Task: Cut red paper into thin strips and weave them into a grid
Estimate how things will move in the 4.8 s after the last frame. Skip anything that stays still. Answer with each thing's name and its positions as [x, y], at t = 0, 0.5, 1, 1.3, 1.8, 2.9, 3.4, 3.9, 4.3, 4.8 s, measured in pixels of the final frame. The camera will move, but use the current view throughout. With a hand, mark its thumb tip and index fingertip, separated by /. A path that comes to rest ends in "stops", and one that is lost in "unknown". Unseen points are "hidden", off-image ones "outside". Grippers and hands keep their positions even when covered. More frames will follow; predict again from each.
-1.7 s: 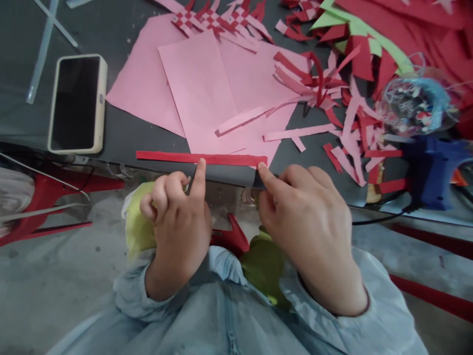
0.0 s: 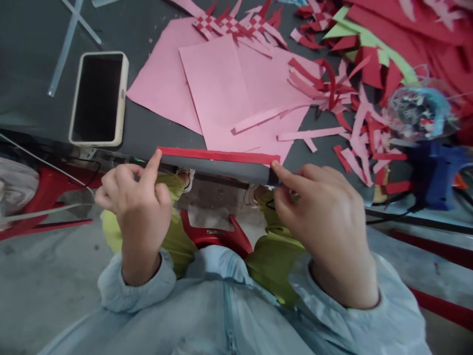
long red paper strip: [219, 156] [225, 153] hidden hidden [332, 21] [255, 19] outside [214, 18] [199, 4] [221, 2]
left hand: [153, 185]/[158, 153] [170, 155]/[175, 150] [188, 57]/[182, 42] unknown
right hand: [282, 184]/[272, 164] [275, 168]/[269, 163] [310, 65]/[273, 86] unknown

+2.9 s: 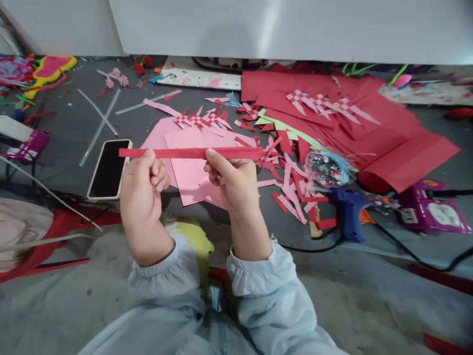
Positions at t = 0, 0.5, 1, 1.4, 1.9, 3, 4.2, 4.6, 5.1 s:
long red paper strip: [191, 153] [180, 149] [173, 153] [165, 150] [177, 144] [201, 121] [194, 119] [198, 123] [192, 131]
left hand: [159, 143]/[154, 177] [139, 145]/[135, 178] [185, 156]/[183, 161] [187, 164]/[187, 174] [196, 175]/[193, 185] [206, 170]/[207, 175] [209, 169]/[207, 171] [211, 171]/[209, 172] [205, 164]/[205, 165]
right hand: [206, 149]/[205, 167] [233, 140]/[232, 159] [229, 146]/[232, 165] [211, 169]/[210, 167] [206, 174]/[206, 177] [210, 171]/[209, 176] [210, 168]/[208, 170] [213, 170]/[212, 173] [233, 158]/[230, 162]

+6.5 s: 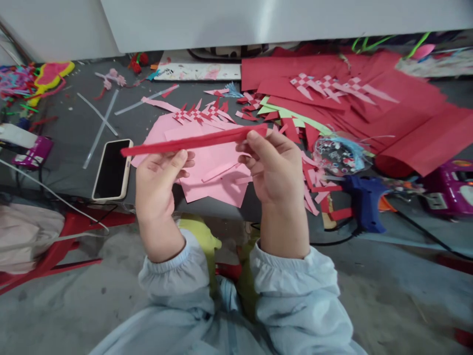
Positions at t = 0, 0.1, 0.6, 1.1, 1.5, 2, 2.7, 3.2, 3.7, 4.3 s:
long red paper strip: [195, 141] [208, 130] [245, 207] [239, 215] [226, 199] [225, 195] [226, 194] [225, 195] [204, 180] [172, 170]
left hand: [188, 148]/[182, 153] [177, 147]/[170, 146] [181, 156]/[183, 152] [210, 160]/[207, 166] [197, 149]/[195, 161] [195, 149]/[192, 159] [188, 144]/[190, 158] [203, 156]/[198, 163] [163, 144]/[158, 152] [119, 157]/[119, 164]
right hand: [247, 133]/[248, 141] [257, 127]/[257, 134] [227, 154]/[229, 153] [211, 168]/[216, 169] [208, 179]/[211, 175] [208, 178]/[212, 176] [209, 175]/[213, 176] [208, 177]/[210, 178] [210, 189]/[213, 191] [212, 178]/[217, 178]

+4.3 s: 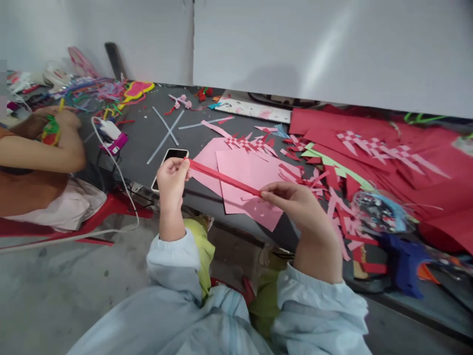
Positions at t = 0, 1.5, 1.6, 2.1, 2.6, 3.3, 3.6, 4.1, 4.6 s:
long red paper strip: [225, 179] [233, 170] [234, 170] [242, 175] [239, 176] [234, 175] [239, 173] [237, 175] [222, 166]
scissors with red and yellow handles: hidden hidden hidden hidden [181, 117] [185, 116] [188, 114] [215, 107] [311, 153]
left hand: [190, 159]/[187, 164] [155, 156]/[146, 137] [156, 156]/[148, 136] [170, 154]/[166, 135] [184, 157]/[184, 152] [182, 120]/[175, 117] [181, 120]/[174, 119] [203, 123]/[197, 125] [282, 171]/[272, 170]
right hand: [258, 195]/[260, 196] [258, 183]/[261, 181] [259, 183]/[261, 181] [265, 183]/[264, 184] [265, 183]/[262, 185] [260, 183]/[254, 185] [269, 182]/[262, 184] [268, 180]/[262, 178] [288, 164]/[274, 170]

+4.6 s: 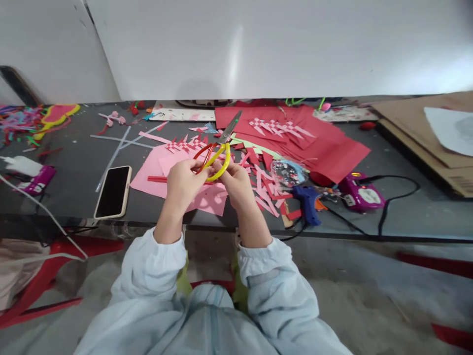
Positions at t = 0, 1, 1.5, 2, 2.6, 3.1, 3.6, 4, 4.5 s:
long red paper strip: [161, 178] [188, 182] [184, 183] [185, 165] [194, 163] [194, 181] [202, 160] [204, 148] [132, 134]
scissors with red and yellow handles: [220, 150] [233, 156] [243, 152] [228, 157] [220, 172] [214, 180] [228, 170] [236, 163] [209, 179]
left hand: [212, 168]/[207, 170] [181, 170]/[182, 170] [183, 185]/[188, 181] [185, 160]/[186, 163] [196, 151]/[191, 163] [170, 147]/[167, 160] [210, 180]/[204, 185] [218, 180]/[215, 186] [174, 151]/[170, 157]
right hand: [212, 162]/[208, 169] [210, 168]/[225, 162] [223, 165]/[238, 157] [216, 169]/[228, 158] [201, 183]/[218, 171] [202, 196]/[215, 180] [211, 179]/[224, 171] [216, 168]/[232, 165] [197, 188]/[212, 172]

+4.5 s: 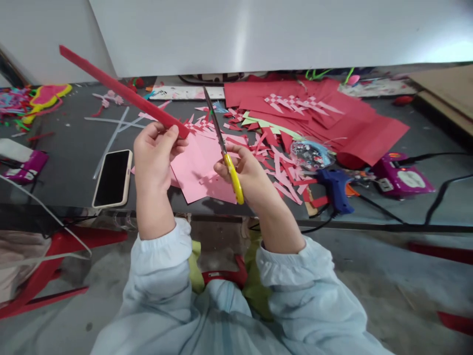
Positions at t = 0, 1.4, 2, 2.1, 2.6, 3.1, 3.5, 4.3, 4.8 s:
long red paper strip: [126, 93] [146, 63] [172, 69] [174, 70] [177, 72] stops
scissors with red and yellow handles: [225, 154] [219, 182] [221, 182] stops
left hand: [180, 124]/[175, 131] [195, 128]/[190, 131] [202, 136]/[199, 140] [202, 137]/[201, 141] stops
right hand: [208, 168]/[224, 151] [206, 194]/[213, 182] [207, 198]/[214, 183] [207, 198]/[214, 184] [212, 194]/[213, 182] [215, 192]/[214, 184] [211, 193]/[215, 184] [207, 197]/[218, 185] [206, 197]/[218, 187]

